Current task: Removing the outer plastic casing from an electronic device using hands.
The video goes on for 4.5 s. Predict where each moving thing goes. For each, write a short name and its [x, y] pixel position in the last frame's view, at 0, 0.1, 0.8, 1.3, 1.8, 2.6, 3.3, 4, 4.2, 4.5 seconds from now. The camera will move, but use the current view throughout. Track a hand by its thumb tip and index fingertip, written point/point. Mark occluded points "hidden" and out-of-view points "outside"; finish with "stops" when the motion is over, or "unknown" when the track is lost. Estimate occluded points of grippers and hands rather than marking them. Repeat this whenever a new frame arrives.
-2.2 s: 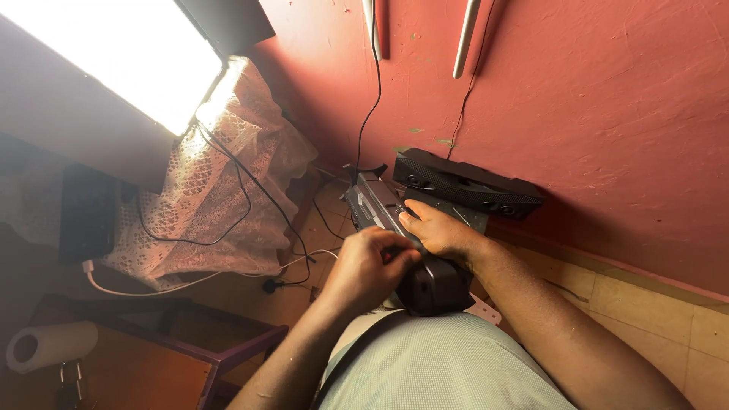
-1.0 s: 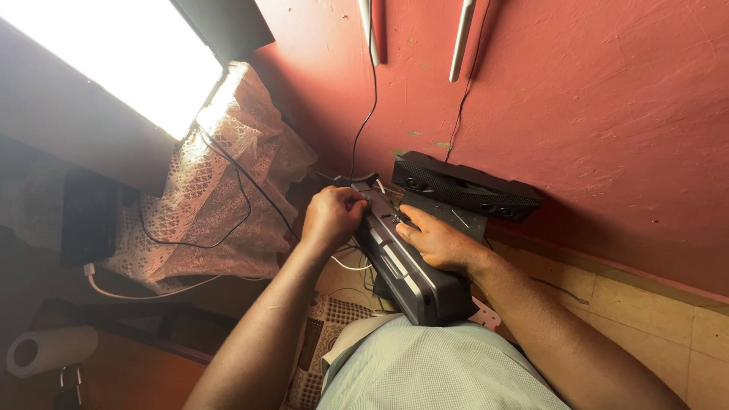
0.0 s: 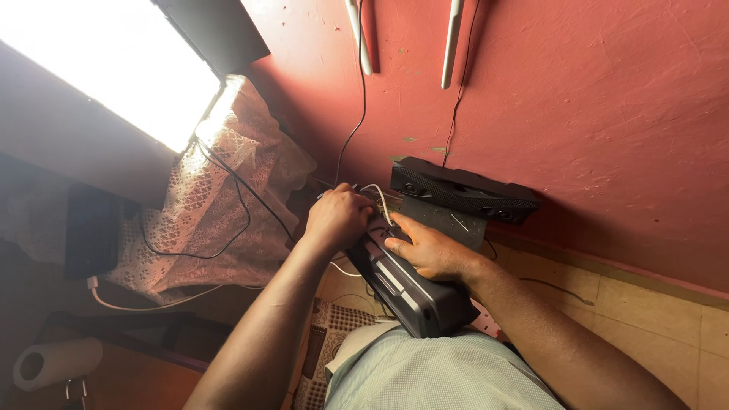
black and grey tall speaker: [401, 264] [403, 265] [404, 259] [403, 256] [410, 256] [414, 260] [415, 250] [413, 254] [413, 255] [407, 254]
dark grey and red cloth: [355, 190] [355, 191] [349, 197] [344, 207] [372, 223] [359, 212] [336, 215] [354, 202] [355, 215] [335, 195]
left hand: [368, 209]/[369, 209] [363, 204]/[364, 207] [355, 202]/[344, 212] [347, 213]/[342, 212] [377, 235]/[369, 221] [362, 223]/[360, 215] [329, 202]/[333, 204] [354, 207]/[352, 201] [365, 222]/[358, 216] [338, 195]/[332, 189]
right hand: [389, 242]/[394, 215] [389, 244]/[394, 215] [395, 238]/[404, 212] [396, 243]/[410, 213] [414, 244]/[423, 219] [424, 243]/[421, 223] [426, 236]/[420, 221] [416, 243]/[417, 216] stops

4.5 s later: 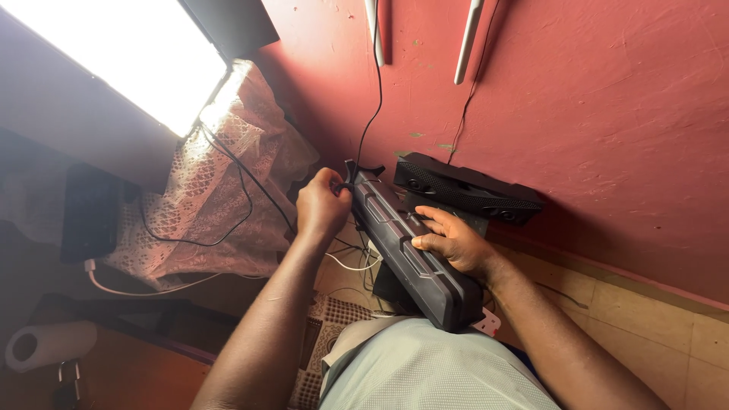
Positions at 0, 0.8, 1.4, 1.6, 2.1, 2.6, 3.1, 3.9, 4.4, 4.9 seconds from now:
black and grey tall speaker: [411, 251] [412, 249] [413, 249] [415, 251] [411, 249] [417, 250] [411, 249] [393, 249] [378, 230] [377, 225]
dark grey and red cloth: [342, 188] [341, 176] [373, 188] [382, 192] [398, 223] [415, 197] [413, 201] [390, 221] [412, 192] [380, 197]
left hand: [345, 188]/[339, 182] [346, 172]/[340, 173] [367, 176]/[363, 172] [388, 192]/[386, 184] [392, 222]/[395, 216] [412, 193]/[412, 191] [410, 191]/[407, 203] [354, 211]/[389, 223] [358, 196]/[379, 206] [350, 194]/[372, 201]
right hand: [418, 241]/[419, 210] [419, 239]/[422, 208] [415, 238]/[422, 204] [416, 236]/[423, 208] [412, 235]/[414, 203] [407, 228]/[399, 200] [405, 235]/[391, 226] [391, 238]/[382, 230] [426, 204]/[418, 185] [401, 223]/[391, 215]

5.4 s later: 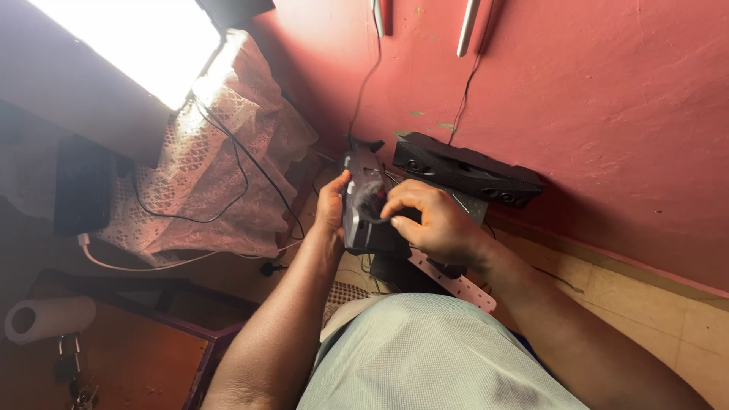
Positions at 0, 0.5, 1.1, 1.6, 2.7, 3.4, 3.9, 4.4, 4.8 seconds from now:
black and grey tall speaker: [370, 203] [370, 196] [371, 194] [370, 195] [379, 191] [367, 188] [377, 194] [379, 190] [371, 191]
dark grey and red cloth: [372, 203] [348, 202] [376, 208] [370, 233] [395, 203] [393, 215] [392, 224] [392, 214] [379, 211]
left hand: [345, 169]/[368, 175] [346, 176]/[369, 186] [349, 177]/[367, 181] [351, 179]/[375, 180] [357, 170]/[378, 173] stops
right hand: [394, 220]/[386, 215] [391, 220]/[358, 210] [408, 219]/[392, 207] [387, 229]/[371, 227] [403, 202]/[392, 198] [366, 233]/[361, 218] [396, 222]/[389, 215] [396, 203]/[387, 196] [385, 200]/[378, 197]

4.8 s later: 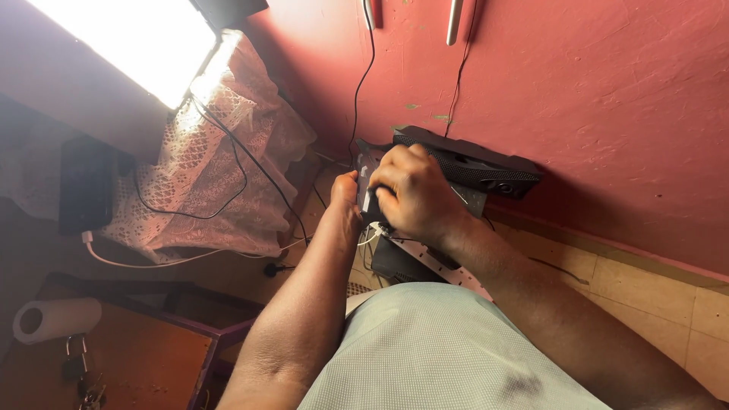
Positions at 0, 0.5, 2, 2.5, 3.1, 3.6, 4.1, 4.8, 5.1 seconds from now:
black and grey tall speaker: [371, 188] [374, 183] [378, 200] [370, 199] [381, 208] [377, 212] [377, 212] [376, 206] [375, 204]
dark grey and red cloth: [376, 205] [377, 212] [387, 184] [376, 228] [381, 178] [393, 230] [390, 223] [386, 213] [397, 222]
left hand: [359, 173]/[377, 172] [357, 171]/[375, 170] [355, 183]/[369, 183] [354, 186]/[368, 188] stops
right hand: [382, 194]/[375, 191] [387, 215]/[378, 211] [383, 182]/[382, 177] [383, 226]/[370, 219] [379, 178]/[381, 170] [402, 221]/[396, 221] [381, 180]/[377, 177] [400, 208]/[384, 211] [404, 220]/[396, 225]

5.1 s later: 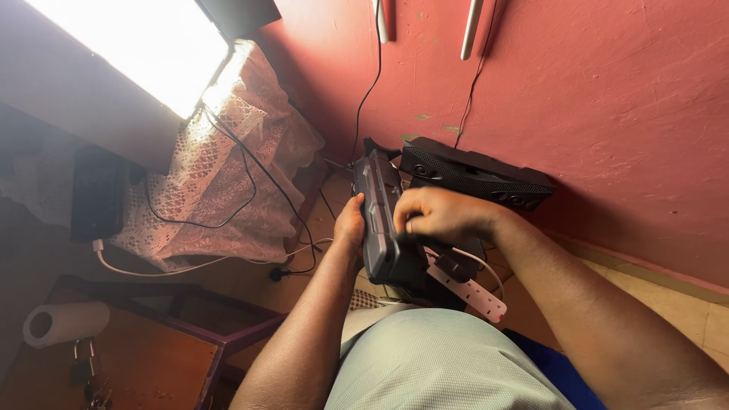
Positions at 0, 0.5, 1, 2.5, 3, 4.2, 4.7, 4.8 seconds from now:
dark grey and red cloth: [407, 237] [392, 225] [395, 238] [407, 212] [391, 207] [379, 210] [380, 217] [379, 216]
right hand: [414, 236]/[406, 240] [399, 229]/[390, 223] [401, 243]/[393, 235] [394, 190]/[394, 189] [381, 198]/[381, 197] [389, 208]/[373, 209] [390, 213]/[377, 219] [390, 213]/[377, 217]

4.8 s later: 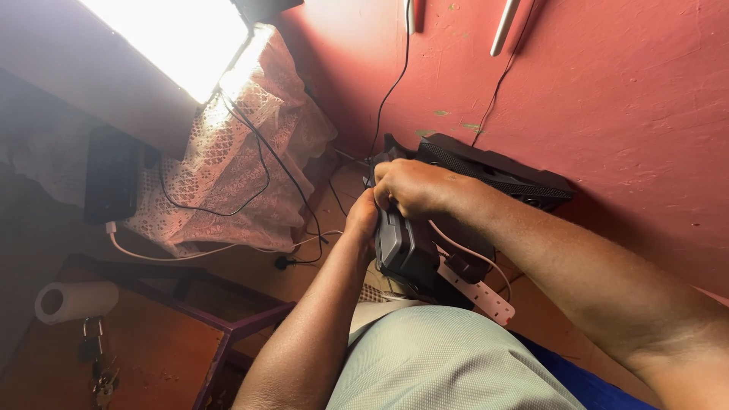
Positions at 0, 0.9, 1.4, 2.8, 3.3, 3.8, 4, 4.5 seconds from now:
black and grey tall speaker: [399, 221] [397, 219] [397, 219] [390, 211] [385, 202] stops
dark grey and red cloth: [391, 210] hidden hidden [408, 226] [402, 247] [399, 235] [402, 256] [390, 244]
left hand: [381, 188]/[396, 190] [383, 188]/[393, 189] [386, 192]/[392, 190] [368, 186]/[384, 193] [364, 185]/[381, 190] stops
right hand: [402, 207]/[389, 210] [403, 203]/[384, 207] [402, 216]/[382, 219] [420, 226]/[401, 227] [417, 259]/[398, 260] [412, 233]/[398, 224] [406, 254]/[395, 249] [407, 247]/[390, 236]

